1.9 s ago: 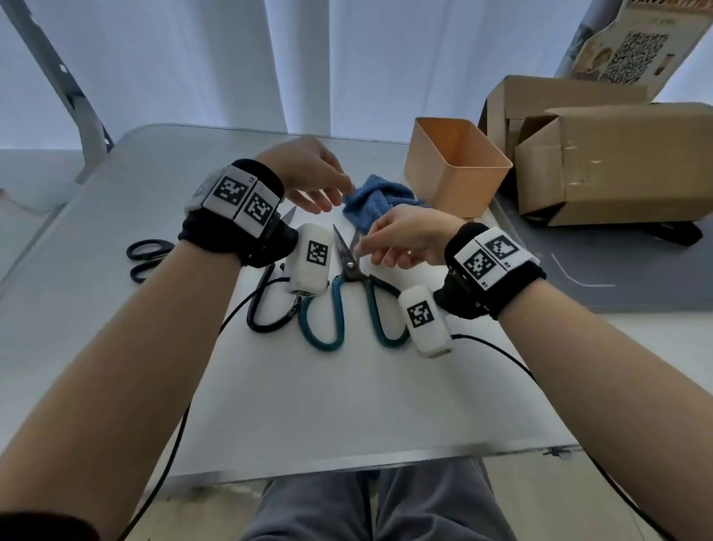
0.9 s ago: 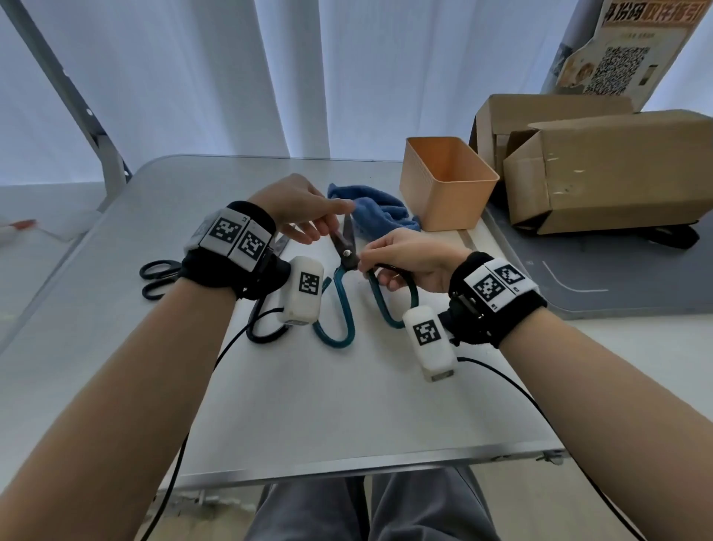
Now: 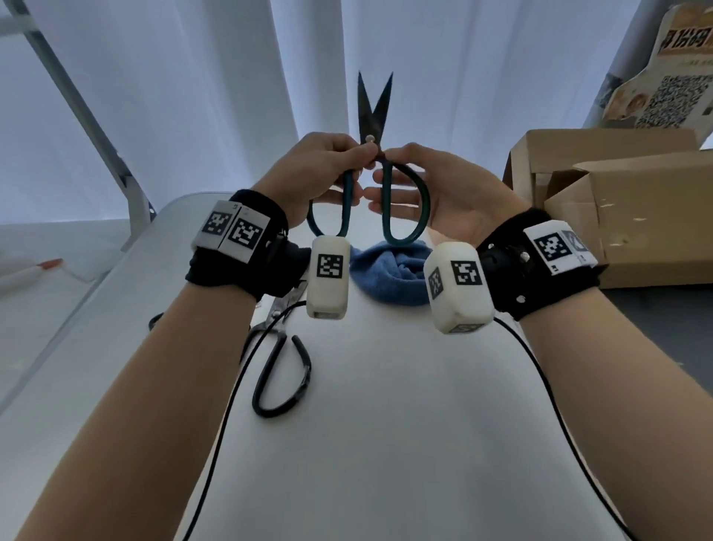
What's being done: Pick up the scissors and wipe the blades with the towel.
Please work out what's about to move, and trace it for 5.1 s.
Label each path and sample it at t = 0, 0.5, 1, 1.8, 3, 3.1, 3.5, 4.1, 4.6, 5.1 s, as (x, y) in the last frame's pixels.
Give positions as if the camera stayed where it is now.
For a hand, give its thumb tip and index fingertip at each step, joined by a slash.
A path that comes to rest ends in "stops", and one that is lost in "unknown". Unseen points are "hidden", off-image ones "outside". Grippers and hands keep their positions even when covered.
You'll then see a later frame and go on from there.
teal-handled scissors: (370, 147) (362, 168) (393, 130) (324, 126) (333, 143) (339, 149) (349, 157) (361, 157) stops
blue towel: (392, 274) (392, 274) (392, 274) (392, 274) (404, 197) (402, 202) (397, 181) (383, 201) (384, 210) (386, 212)
left hand: (375, 145)/(373, 166) (359, 174)/(358, 183) (324, 104)/(364, 127) (327, 118)/(327, 120) (331, 125)/(346, 139) (340, 131)/(350, 146) (355, 142)/(363, 152) (365, 143)/(369, 157) (372, 141)/(375, 155) (372, 143)/(376, 156)
right hand: (386, 156)/(374, 161) (393, 162)/(382, 168) (414, 146)/(404, 149) (405, 151)/(390, 197) (420, 138)/(420, 139) (421, 134)/(424, 140) (420, 140)/(419, 139) (393, 134)/(383, 163) (375, 166)/(395, 153) (372, 165)/(394, 153)

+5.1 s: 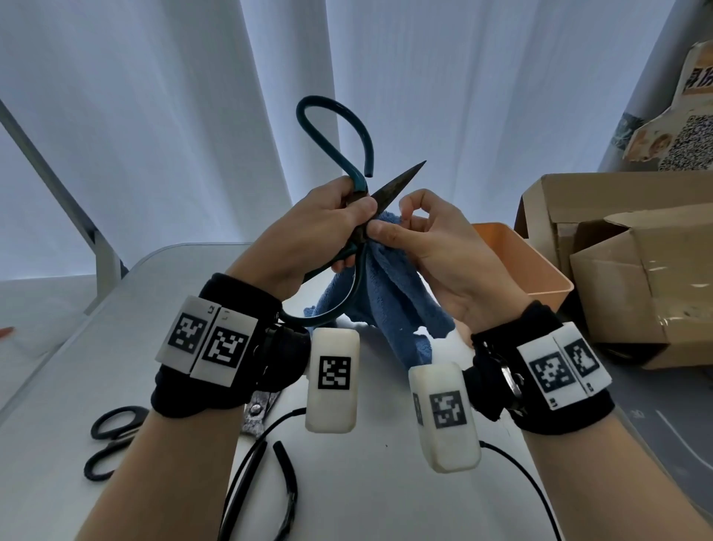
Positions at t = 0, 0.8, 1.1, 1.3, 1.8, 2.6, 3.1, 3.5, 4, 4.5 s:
teal-handled scissors: (362, 215) (356, 217) (363, 212) (362, 214) (372, 191) (385, 198) (389, 195) (391, 198) (373, 188) (359, 185)
blue towel: (390, 288) (390, 285) (391, 289) (386, 290) (387, 277) (427, 289) (421, 285) (429, 287) (428, 293) (372, 273)
left hand: (370, 200)/(375, 215) (361, 195)/(366, 212) (374, 193)/(376, 209) (373, 198)/(376, 209) (371, 222)/(377, 190) (380, 238)/(385, 211) (384, 236)/(392, 207) (380, 242)/(393, 214) (366, 222)/(376, 196) (352, 219)/(357, 191)
right hand: (371, 227)/(397, 211) (401, 214)/(388, 198) (383, 228)/(391, 211) (390, 231)/(392, 205) (405, 190)/(408, 187) (383, 211)/(403, 212) (393, 204)/(404, 208) (387, 215)/(402, 215) (422, 210)/(429, 227) (414, 196)/(399, 201)

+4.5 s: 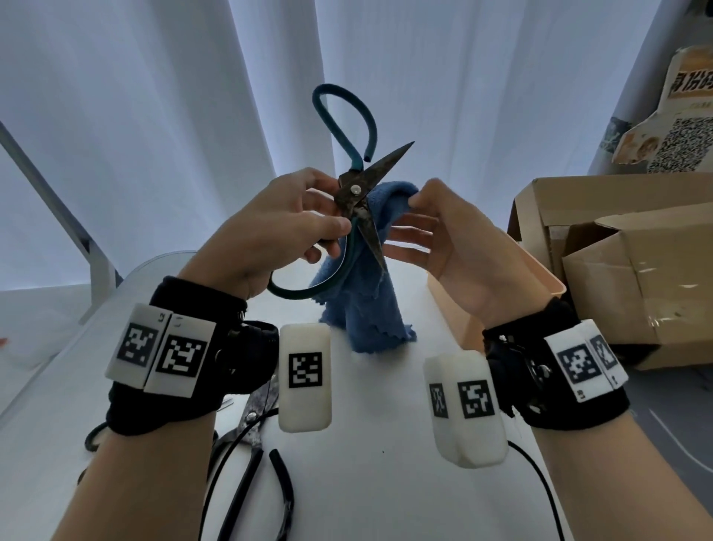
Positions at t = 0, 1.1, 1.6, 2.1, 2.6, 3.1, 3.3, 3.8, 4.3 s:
teal-handled scissors: (352, 192) (375, 203) (358, 202) (348, 198) (347, 206) (363, 208) stops
blue towel: (365, 279) (378, 288) (374, 281) (379, 275) (365, 289) (366, 296) stops
left hand: (345, 226)/(349, 198) (385, 242)/(376, 213) (360, 208)/(355, 214) (349, 201)/(348, 210) (349, 208)/(341, 216) (365, 211)/(360, 215) (369, 219)/(361, 219) (376, 215)/(372, 201) (367, 209)/(367, 208)
right hand: (406, 202)/(391, 207) (388, 222)/(382, 215) (403, 209)/(387, 211) (398, 228)/(396, 218) (401, 207)/(385, 206) (373, 231)/(377, 212) (376, 238)/(375, 210) (381, 224)/(385, 208) (376, 227)/(380, 204)

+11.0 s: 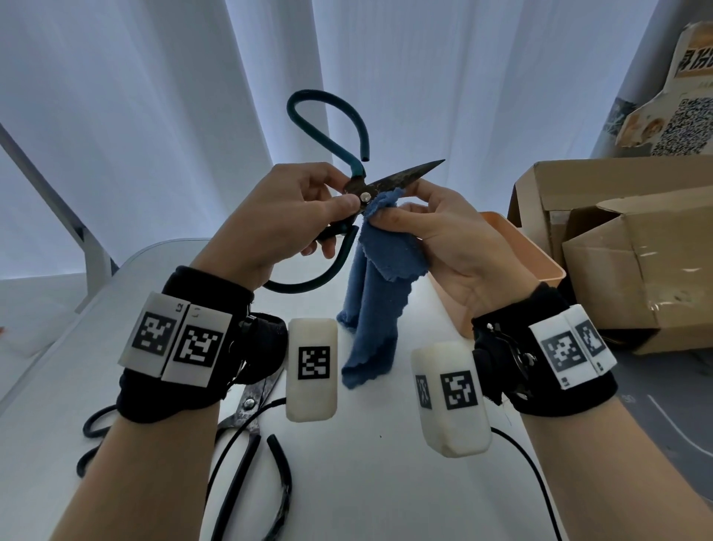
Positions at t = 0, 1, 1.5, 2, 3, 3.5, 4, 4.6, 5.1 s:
teal-handled scissors: (361, 196) (360, 199) (357, 196) (361, 199) (363, 201) (358, 202) (352, 198) (342, 197) (355, 202)
blue towel: (380, 283) (367, 287) (374, 284) (371, 289) (376, 289) (370, 290) (381, 284) (356, 283) (369, 285)
left hand: (354, 196)/(357, 199) (353, 198)/(358, 198) (352, 196)/(357, 198) (356, 200)/(360, 201) (357, 202)/(361, 204) (353, 204)/(358, 204) (344, 199)/(350, 201) (336, 198)/(338, 202) (350, 203)/(351, 204)
right hand: (372, 212)/(376, 197) (366, 225)/(366, 205) (364, 218)/(365, 209) (367, 225)/(366, 208) (367, 225)/(367, 214) (370, 227)/(361, 217) (415, 204)/(429, 200) (391, 199)/(379, 201) (368, 221)/(376, 199)

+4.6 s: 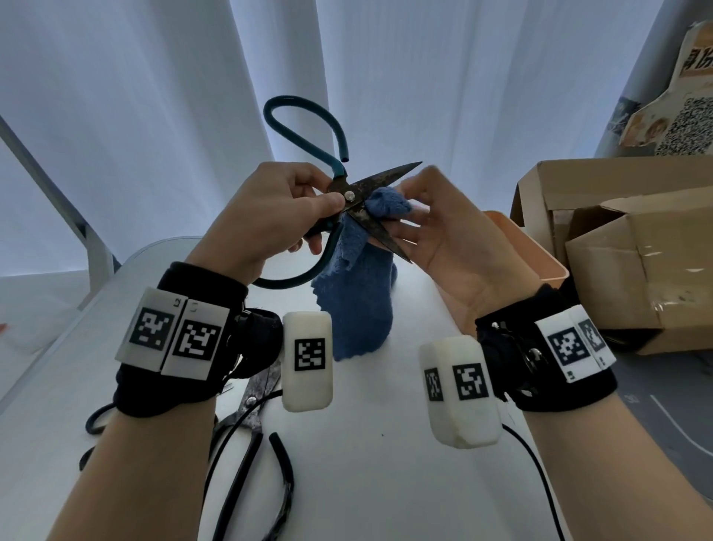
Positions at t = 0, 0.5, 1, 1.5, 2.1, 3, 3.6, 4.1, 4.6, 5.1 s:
teal-handled scissors: (345, 195) (358, 200) (358, 202) (355, 202) (351, 200) (335, 189) (332, 191) (335, 195) (341, 200) (323, 183)
blue towel: (359, 281) (372, 283) (372, 284) (377, 285) (375, 283) (387, 269) (392, 282) (396, 286) (403, 290) (398, 293)
left hand: (340, 196)/(341, 200) (353, 201)/(355, 202) (353, 203)/(355, 202) (350, 201)/(351, 203) (346, 200)/(347, 203) (328, 189)/(333, 194) (326, 191)/(329, 196) (328, 196)/(329, 200) (334, 199)/(336, 205) (317, 182)/(321, 186)
right hand: (394, 197)/(383, 199) (371, 220)/(379, 198) (376, 230)/(381, 208) (369, 228)/(387, 211) (368, 224)/(384, 208) (391, 216)/(397, 229) (405, 236)/(400, 201) (394, 224)/(400, 206) (411, 214)/(422, 206) (429, 208)/(408, 175)

